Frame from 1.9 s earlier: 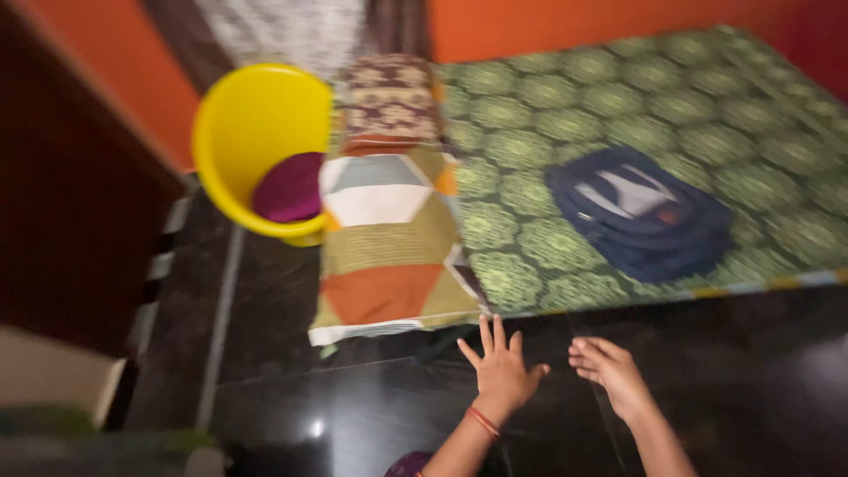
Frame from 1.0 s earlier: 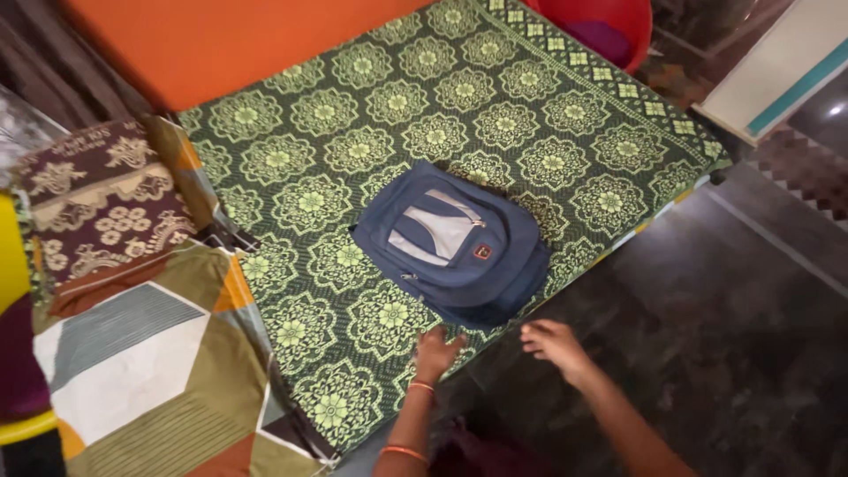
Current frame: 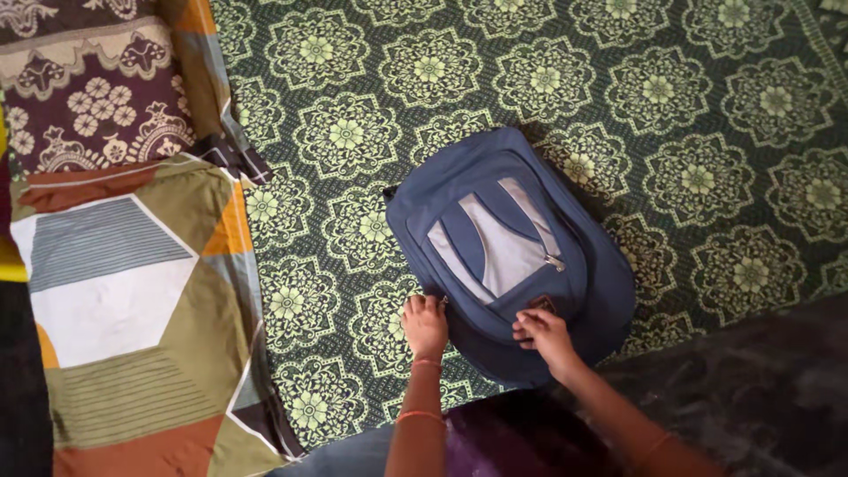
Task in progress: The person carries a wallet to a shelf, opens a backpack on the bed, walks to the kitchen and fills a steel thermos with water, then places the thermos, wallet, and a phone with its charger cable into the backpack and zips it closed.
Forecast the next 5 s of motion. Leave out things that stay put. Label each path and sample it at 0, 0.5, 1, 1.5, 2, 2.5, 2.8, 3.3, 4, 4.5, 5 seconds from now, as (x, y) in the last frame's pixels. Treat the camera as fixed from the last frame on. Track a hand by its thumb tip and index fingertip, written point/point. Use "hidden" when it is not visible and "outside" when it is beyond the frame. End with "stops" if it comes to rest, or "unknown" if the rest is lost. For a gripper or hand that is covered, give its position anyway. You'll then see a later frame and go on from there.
navy blue backpack: (510, 254) (511, 275) (511, 274) (509, 269) (511, 273) (515, 268) (519, 276) stops
left hand: (443, 304)/(435, 301) (468, 339)/(460, 340) (451, 332)/(453, 334) (462, 313)/(453, 321) (522, 343)/(501, 319) (555, 348)/(554, 343) (550, 353)/(550, 343) (552, 344)/(546, 332) (457, 352)/(438, 339) (477, 360)/(471, 361) (565, 384)/(557, 388)
right hand: (523, 317)/(518, 317) (494, 344)/(491, 334) (469, 343)/(469, 339) (492, 353)/(491, 350) (587, 343)/(587, 340) (608, 329)/(608, 325) (617, 246)/(614, 244) (568, 210)/(570, 195) (579, 313)/(561, 304) (588, 327)/(571, 319) (599, 356)/(581, 347)

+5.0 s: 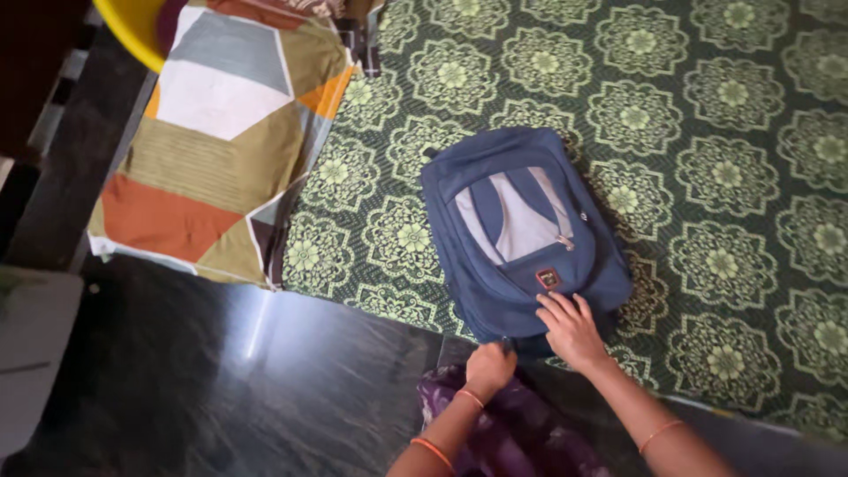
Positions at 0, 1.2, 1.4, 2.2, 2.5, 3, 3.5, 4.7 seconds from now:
navy blue backpack: (523, 244) (528, 246) (523, 249) (510, 248) (490, 250) (506, 246) (436, 257) outside
left hand: (513, 351)/(504, 355) (500, 328)/(508, 334) (481, 316)/(489, 328) (553, 292)/(544, 291) (535, 293)/(526, 290) (558, 260)/(550, 258) (443, 267)/(432, 263) outside
right hand: (554, 333)/(544, 316) (550, 346)/(549, 347) (613, 319)/(609, 319) (603, 257)/(605, 258) (581, 226)/(588, 225) (555, 344)/(587, 264) (482, 366)/(477, 304) outside

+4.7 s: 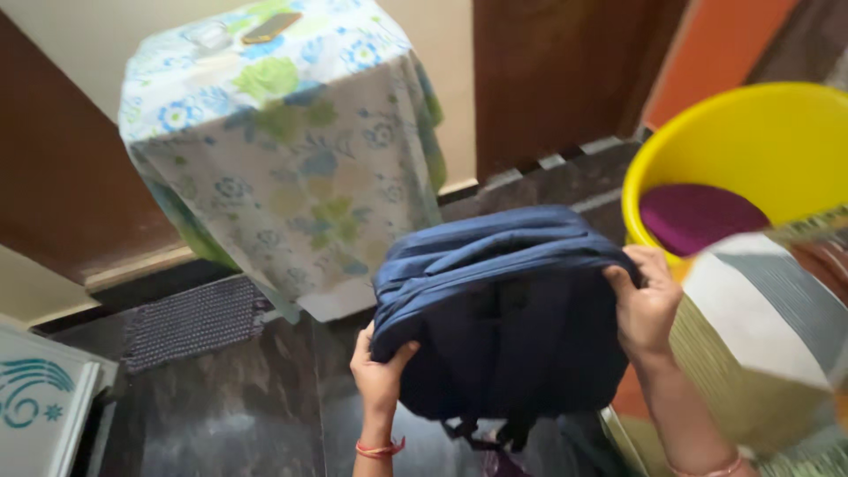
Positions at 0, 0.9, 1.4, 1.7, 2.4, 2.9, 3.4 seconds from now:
navy blue backpack: (504, 318) (480, 174) (569, 159) (651, 150) (726, 173) (768, 142) (800, 118)
left hand: (415, 342)/(392, 324) (480, 169)/(470, 171) (581, 151)/(576, 143) (622, 120)/(613, 122) (701, 142)/(696, 150) (727, 137)/(727, 143) (745, 138)/(743, 142)
right hand: (602, 268)/(614, 258) (546, 159)/(556, 185) (628, 161)/(624, 167) (671, 164)/(684, 160) (765, 171)/(771, 160) (823, 129)/(819, 118) (772, 147)/(775, 152)

